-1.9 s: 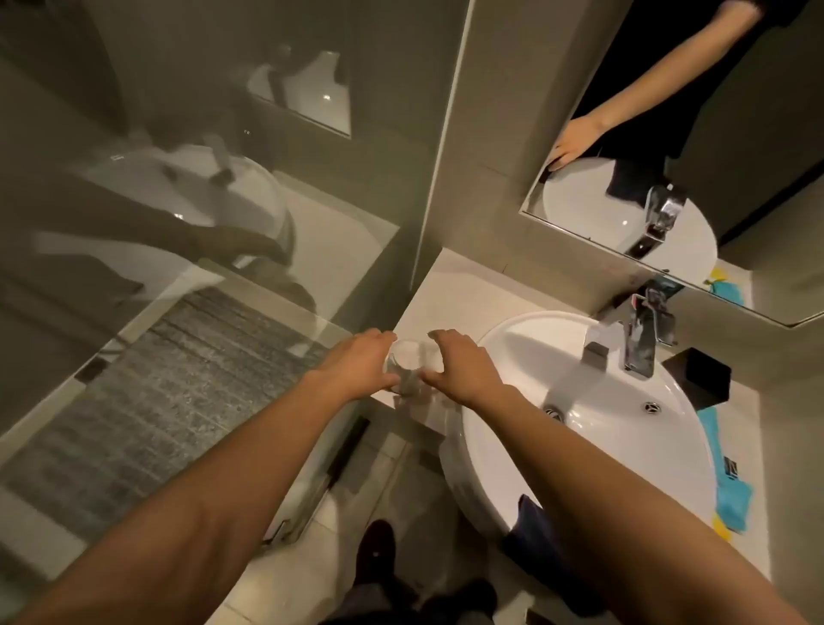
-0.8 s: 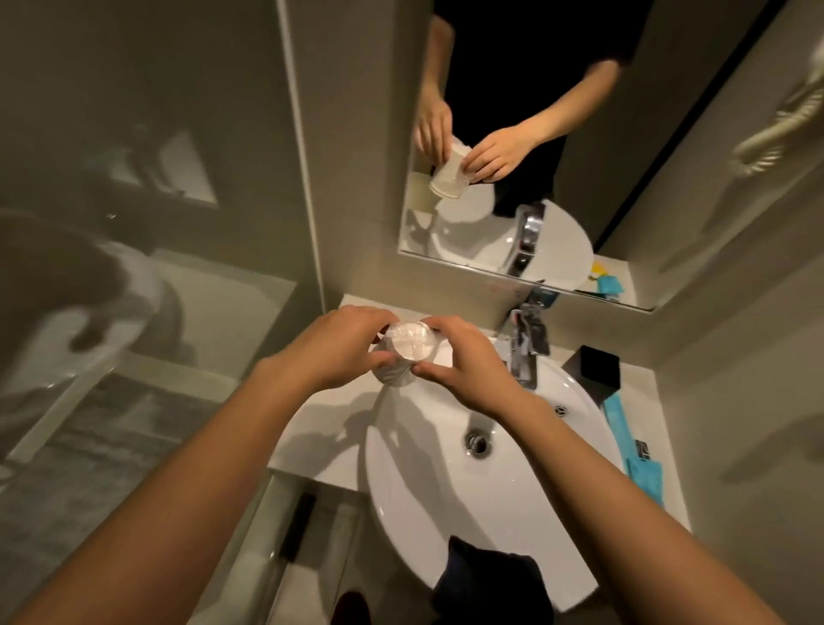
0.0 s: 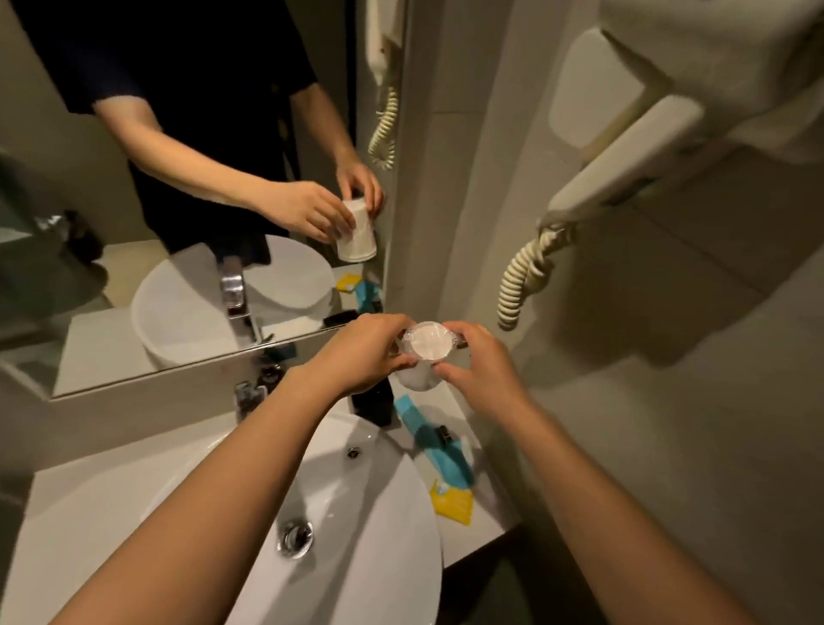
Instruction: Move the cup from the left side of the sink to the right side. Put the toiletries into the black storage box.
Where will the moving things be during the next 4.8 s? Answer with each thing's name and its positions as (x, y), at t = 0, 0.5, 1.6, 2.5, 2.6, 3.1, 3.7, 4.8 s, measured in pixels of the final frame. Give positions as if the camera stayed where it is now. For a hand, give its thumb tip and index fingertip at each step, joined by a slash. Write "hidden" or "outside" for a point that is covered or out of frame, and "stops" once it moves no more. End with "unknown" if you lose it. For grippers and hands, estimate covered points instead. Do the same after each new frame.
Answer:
long blue toiletry packet: (421, 430) (421, 430) (421, 430) (429, 385) (417, 352) (361, 342) (357, 354) (357, 360)
long white packet with black label: (444, 434) (444, 434) (444, 434) (444, 434) (444, 434) hidden hidden (438, 419)
left hand: (417, 362)/(415, 334) (413, 361)/(409, 343) (370, 378)/(348, 362) (349, 418)/(303, 405) stops
right hand: (436, 370)/(438, 332) (429, 359)/(430, 333) (430, 404)/(437, 391) (427, 373)/(429, 374) (418, 346)/(421, 348) (363, 334)/(365, 334) (357, 352)/(359, 350) (440, 429)/(448, 421)

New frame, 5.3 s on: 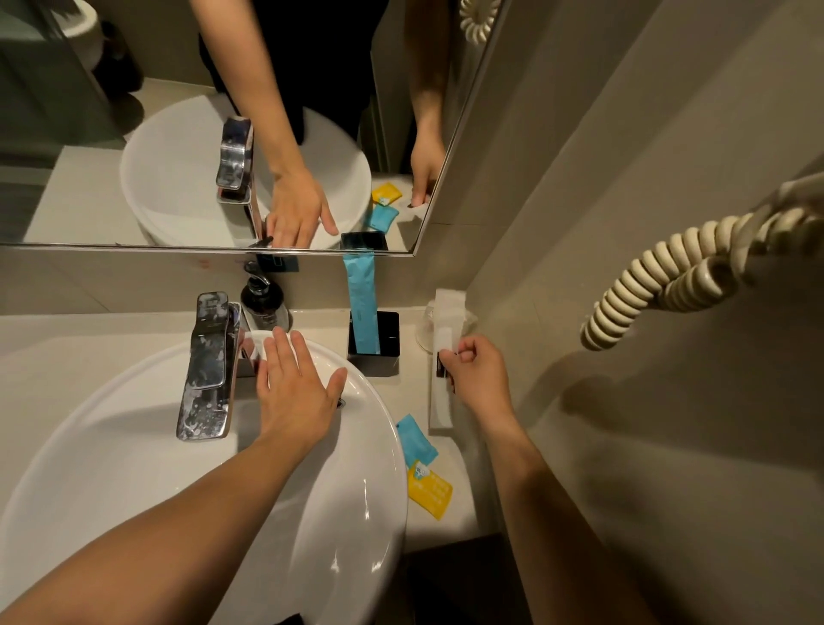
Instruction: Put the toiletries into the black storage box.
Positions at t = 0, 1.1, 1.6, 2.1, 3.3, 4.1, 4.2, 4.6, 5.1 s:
long white packet with black label: (444, 361) (393, 299) stops
small blue sachet: (415, 442) (415, 442) (407, 431) (387, 313) (375, 345) (375, 345) (375, 345) hidden hidden
small yellow sachet: (429, 490) (429, 490) (429, 490) (429, 490) (418, 477) (382, 311) (377, 322) (371, 344) (370, 351)
right hand: (446, 354)/(456, 359) (426, 348)/(423, 344) (411, 418)/(419, 415) (410, 304)/(408, 317) (405, 481)/(422, 457) (402, 304)/(401, 310) (395, 311)/(395, 319) (386, 336)/(389, 341) (390, 336)/(390, 337)

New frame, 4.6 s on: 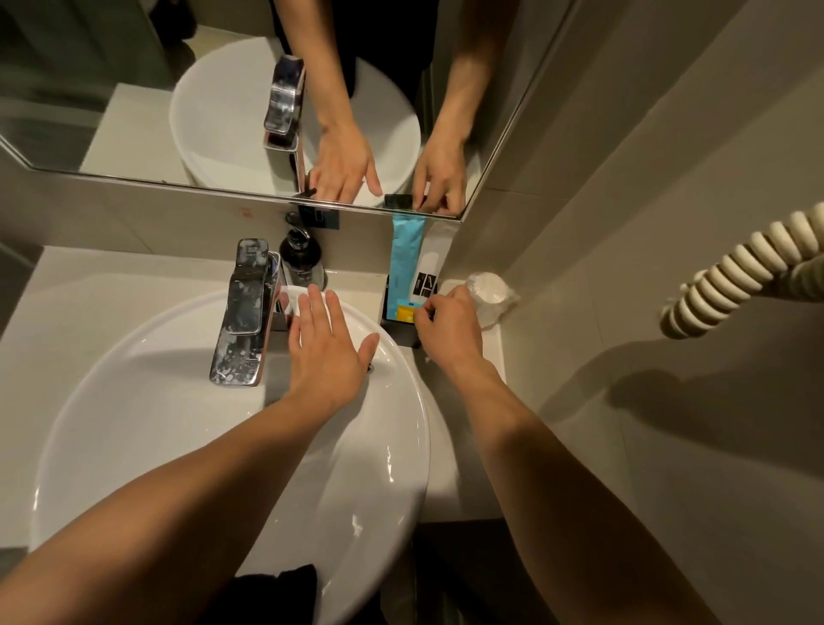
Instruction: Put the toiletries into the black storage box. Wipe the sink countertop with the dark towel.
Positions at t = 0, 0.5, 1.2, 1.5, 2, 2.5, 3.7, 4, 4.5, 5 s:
dark towel: (264, 598) (264, 598) outside outside outside outside (9, 355) outside outside outside
left hand: (371, 332)/(324, 293) (371, 330)/(328, 288) (246, 607)/(236, 562) (245, 615)/(218, 600) (7, 574)/(19, 559) outside (65, 344)/(18, 313) (38, 427)/outside outside outside
right hand: (421, 306)/(423, 312) (425, 307)/(425, 308) (267, 599)/(300, 553) (259, 603)/(299, 588) (114, 543)/(147, 509) outside/(4, 284) (99, 332)/(181, 285) (99, 336)/(182, 288) (106, 343)/(185, 294) (106, 343)/(180, 292)

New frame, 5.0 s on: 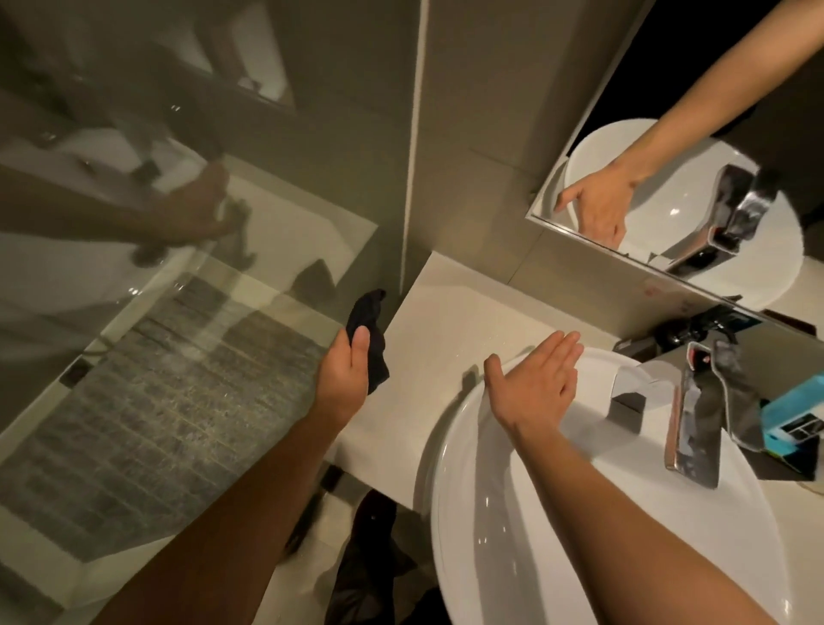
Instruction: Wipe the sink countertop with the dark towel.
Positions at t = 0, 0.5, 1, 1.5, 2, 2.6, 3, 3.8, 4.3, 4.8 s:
dark towel: (368, 341) (489, 300) (482, 309) (428, 375) (391, 464) (393, 390) (564, 314) (510, 329) (446, 360) (402, 434)
left hand: (361, 330)/(363, 328) (497, 327)/(510, 298) (489, 329)/(499, 308) (436, 400)/(444, 382) (409, 498)/(414, 473) (373, 356)/(396, 366) (558, 319)/(576, 313) (498, 357)/(531, 345) (453, 391)/(470, 374) (419, 474)/(427, 430)
right hand: (496, 357)/(564, 337) (500, 352)/(566, 333) (502, 354)/(565, 334) (501, 356)/(567, 337) (502, 358)/(568, 338) (496, 353)/(581, 350) (499, 346)/(588, 345) (501, 349)/(585, 347) (499, 350)/(582, 350) (501, 395)/(561, 374)

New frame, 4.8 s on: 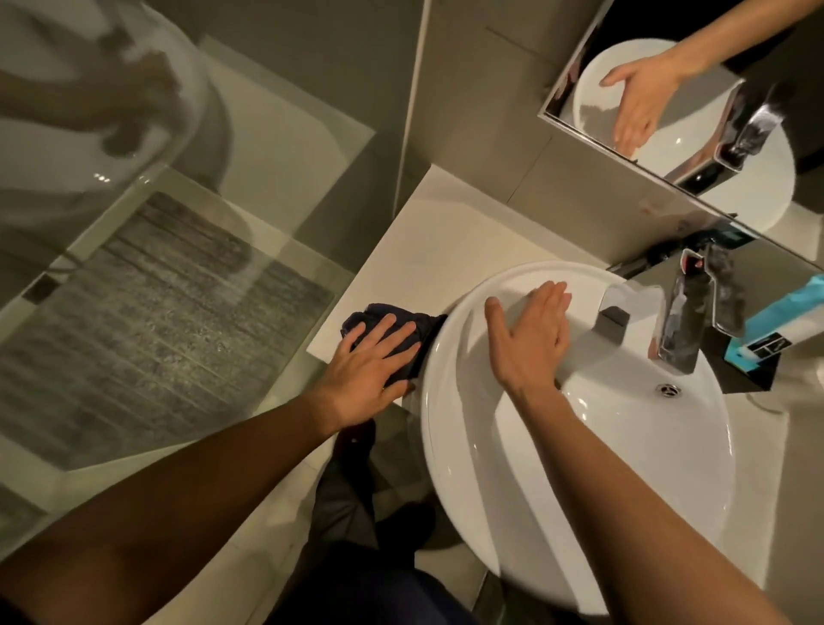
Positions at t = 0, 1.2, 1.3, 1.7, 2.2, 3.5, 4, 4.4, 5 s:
dark towel: (393, 341) outside outside (816, 473) (751, 445) (733, 561) (804, 603) (744, 436) (734, 480)
left hand: (408, 379)/(417, 339) outside outside outside/(776, 398) (732, 371)/(678, 314) (727, 373)/(674, 313) stops
right hand: (495, 300)/(554, 284) outside outside outside (753, 427)/(789, 423) (717, 555)/(751, 545) outside/(795, 574) (734, 433)/(712, 406) (724, 480)/(697, 447)

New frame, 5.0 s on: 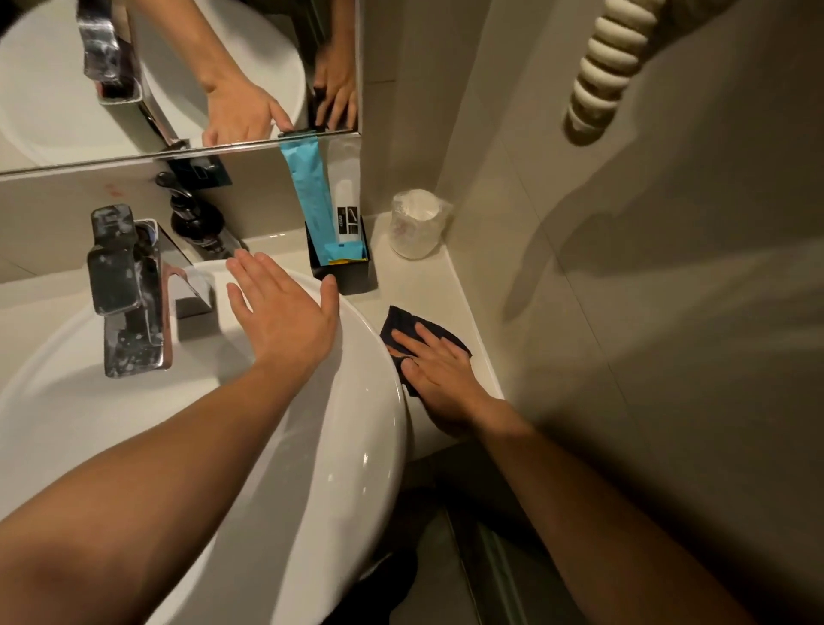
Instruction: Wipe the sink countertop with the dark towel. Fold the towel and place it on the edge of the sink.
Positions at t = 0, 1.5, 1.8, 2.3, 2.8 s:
dark towel: (422, 345) outside outside outside outside
left hand: (323, 277)/(252, 260) outside outside outside/(73, 611) outside
right hand: (409, 356)/(387, 341) (547, 516)/(381, 488) outside (247, 549)/(229, 528) outside

